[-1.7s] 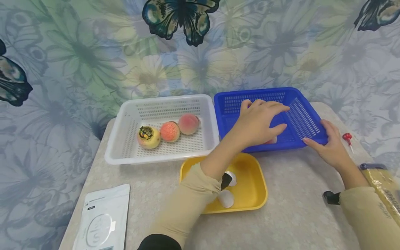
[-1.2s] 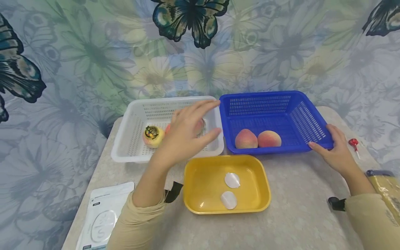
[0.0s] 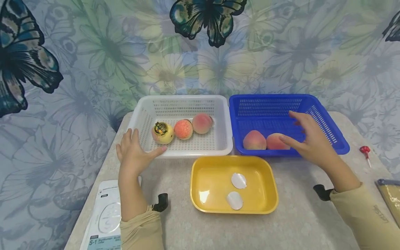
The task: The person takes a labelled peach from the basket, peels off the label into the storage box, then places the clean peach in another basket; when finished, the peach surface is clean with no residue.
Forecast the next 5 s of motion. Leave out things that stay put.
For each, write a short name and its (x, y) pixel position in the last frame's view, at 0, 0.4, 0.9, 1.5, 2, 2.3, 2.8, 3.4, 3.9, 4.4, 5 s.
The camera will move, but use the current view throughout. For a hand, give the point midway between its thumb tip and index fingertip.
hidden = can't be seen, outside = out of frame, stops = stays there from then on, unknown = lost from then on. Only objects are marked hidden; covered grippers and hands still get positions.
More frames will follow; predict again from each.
yellow peach with pink blush: (163, 134) (163, 134) (163, 134) (161, 134) (160, 136) (160, 137) (160, 138) (163, 140) (170, 127) (188, 119) (206, 133)
round black and gold label with white back: (161, 128) (161, 128) (161, 128) (161, 129) (157, 132) (154, 135) (154, 137) (155, 137) (164, 122) (185, 111) (207, 125)
right hand: (278, 125) (207, 123) (171, 127) (158, 134) (157, 135) (158, 137) (157, 139) (158, 139) (166, 127) (186, 119) (205, 133)

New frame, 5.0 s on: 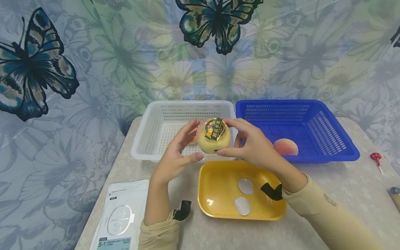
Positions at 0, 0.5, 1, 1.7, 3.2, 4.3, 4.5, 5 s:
yellow peach with pink blush: (214, 137) (218, 142) (218, 141) (217, 141) (208, 134) (211, 135) (216, 136) (237, 128)
round black and gold label with white back: (214, 129) (220, 136) (226, 138) (228, 139) (259, 199) stops
left hand: (196, 136) (208, 140) (209, 140) (209, 141) (198, 134) (201, 136) (208, 136) (232, 127)
right hand: (213, 137) (220, 143) (225, 137) (229, 135) (257, 202) (272, 178) (296, 166) (330, 146)

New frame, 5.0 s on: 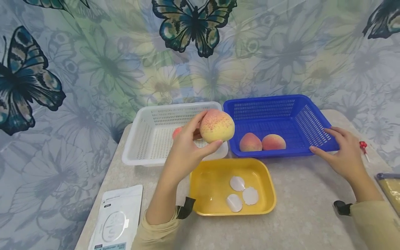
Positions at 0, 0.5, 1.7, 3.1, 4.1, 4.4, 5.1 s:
yellow peach with pink blush: (217, 126) (236, 116) (251, 122) (250, 126) (242, 129) stops
left hand: (212, 126) (231, 113) (245, 118) (247, 120) (192, 118) (152, 132) (141, 150)

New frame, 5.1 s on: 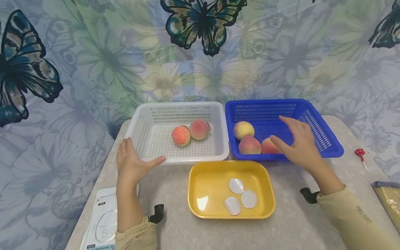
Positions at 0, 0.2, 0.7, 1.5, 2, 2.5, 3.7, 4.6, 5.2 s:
orange-red and pale yellow peach: (181, 135) (181, 135) (181, 135) (179, 136) (176, 140) (176, 141) (186, 130) (194, 140) (198, 140)
round black and gold label with white back: hidden hidden hidden hidden hidden hidden (180, 121) (191, 131) (201, 137)
right hand: (269, 128) (235, 127) (184, 131) (172, 136) (169, 140) (170, 139) (183, 128) (193, 140) (201, 137)

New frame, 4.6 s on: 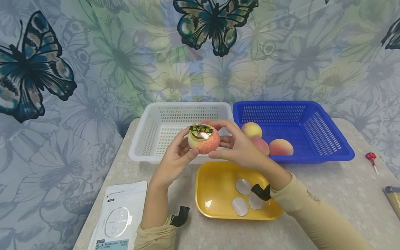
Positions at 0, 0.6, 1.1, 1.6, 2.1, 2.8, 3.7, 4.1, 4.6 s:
round black and gold label with white back: (201, 131) (211, 137) (215, 138) (217, 139) (235, 144) (231, 191) (223, 192) stops
left hand: (193, 138) (199, 139) (201, 141) (202, 142) (195, 139) (191, 136) stops
right hand: (203, 140) (211, 137) (215, 136) (217, 137) (235, 142) (226, 189) (218, 193) (217, 196) (220, 192)

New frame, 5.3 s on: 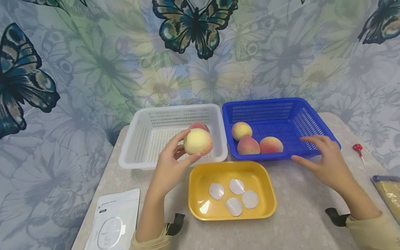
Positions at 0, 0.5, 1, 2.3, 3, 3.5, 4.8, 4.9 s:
orange-red and pale yellow peach: (198, 142) (228, 134) (259, 126) (265, 127) (266, 127) (264, 129) (267, 126) (267, 126)
left hand: (192, 142) (224, 133) (257, 123) (260, 123) (260, 121) (257, 124) (193, 110) (176, 115)
right hand: (291, 150) (315, 139) stops

